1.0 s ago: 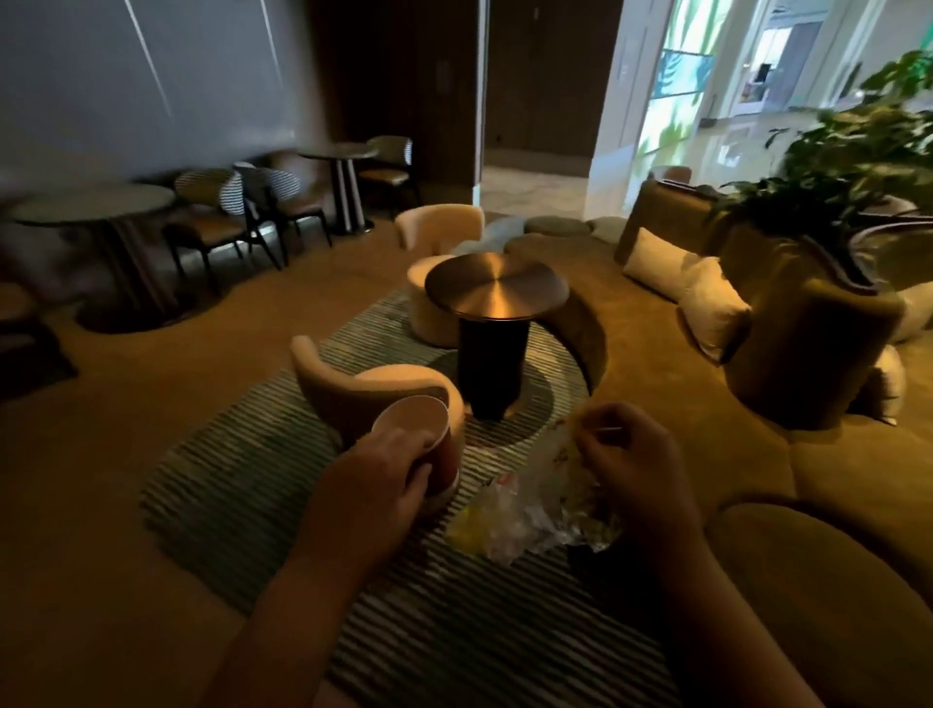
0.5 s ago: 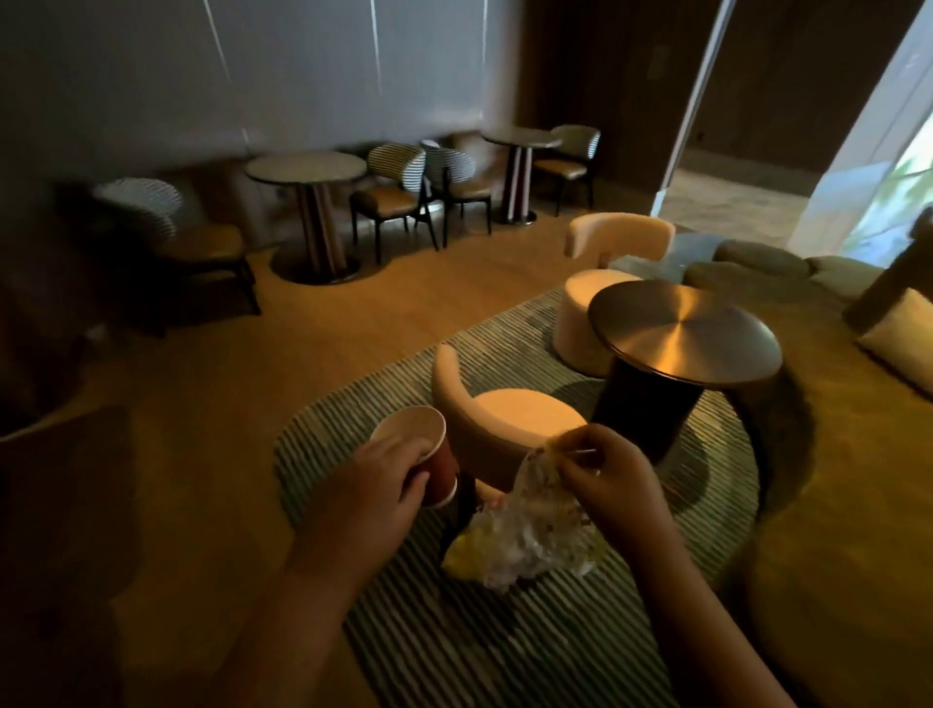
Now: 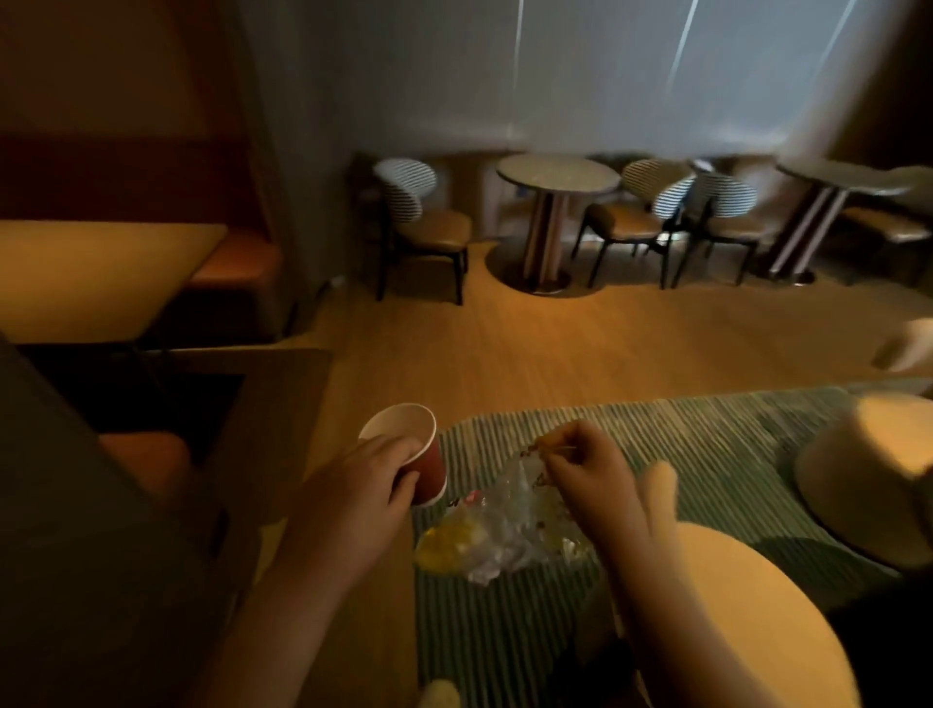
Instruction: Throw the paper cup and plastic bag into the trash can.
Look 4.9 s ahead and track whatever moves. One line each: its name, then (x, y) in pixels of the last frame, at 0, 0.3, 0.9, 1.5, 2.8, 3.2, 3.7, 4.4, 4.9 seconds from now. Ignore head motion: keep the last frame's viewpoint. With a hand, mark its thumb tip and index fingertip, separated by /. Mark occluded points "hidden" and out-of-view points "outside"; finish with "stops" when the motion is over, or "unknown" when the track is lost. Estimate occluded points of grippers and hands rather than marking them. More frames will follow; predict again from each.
red paper cup: (408, 453) (390, 319) (492, 200) (588, 164) (810, 148) (899, 153) outside outside outside
clear plastic bag with yellow print: (503, 523) (463, 370) (517, 236) (598, 184) (814, 172) (897, 169) outside outside outside
left hand: (415, 486)/(421, 446) (397, 329)/(399, 307) (494, 208)/(498, 199) (587, 171)/(593, 164) (809, 152)/(821, 147) (894, 157)/(909, 152) outside outside outside
right hand: (543, 450)/(540, 446) (487, 325)/(483, 320) (534, 214)/(535, 210) (618, 176)/(619, 169) (832, 169)/(833, 166) (914, 165)/(920, 165) outside outside outside

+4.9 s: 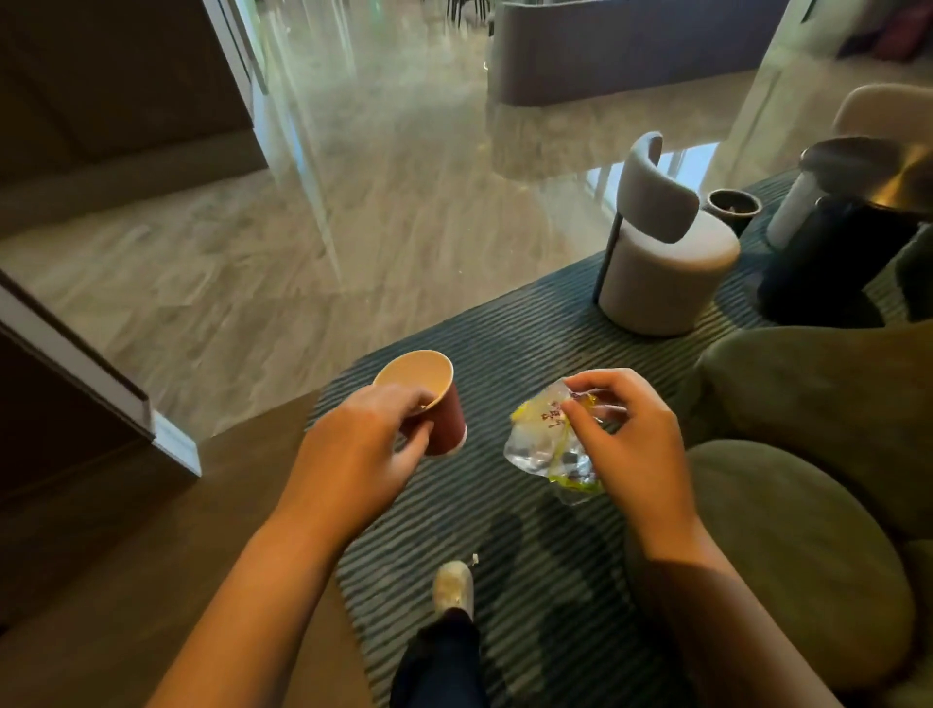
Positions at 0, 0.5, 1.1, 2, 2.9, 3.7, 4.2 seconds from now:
red paper cup: (426, 400) (488, 165) (541, 63) (611, 19) (721, 47) (751, 124) (734, 176)
clear plastic bag with yellow print: (555, 441) (547, 189) (588, 80) (630, 45) (731, 67) (763, 122) (739, 180)
left hand: (427, 434)/(439, 406) (486, 181)/(494, 167) (539, 74)/(545, 65) (607, 24)/(611, 22) (716, 47)/(720, 48) (747, 121)/(749, 125) (732, 174)/(740, 179)
right hand: (562, 402)/(566, 382) (556, 171)/(560, 162) (595, 66)/(599, 59) (638, 44)/(640, 33) (735, 65)/(739, 64) (762, 123)/(765, 121) (733, 180)/(739, 182)

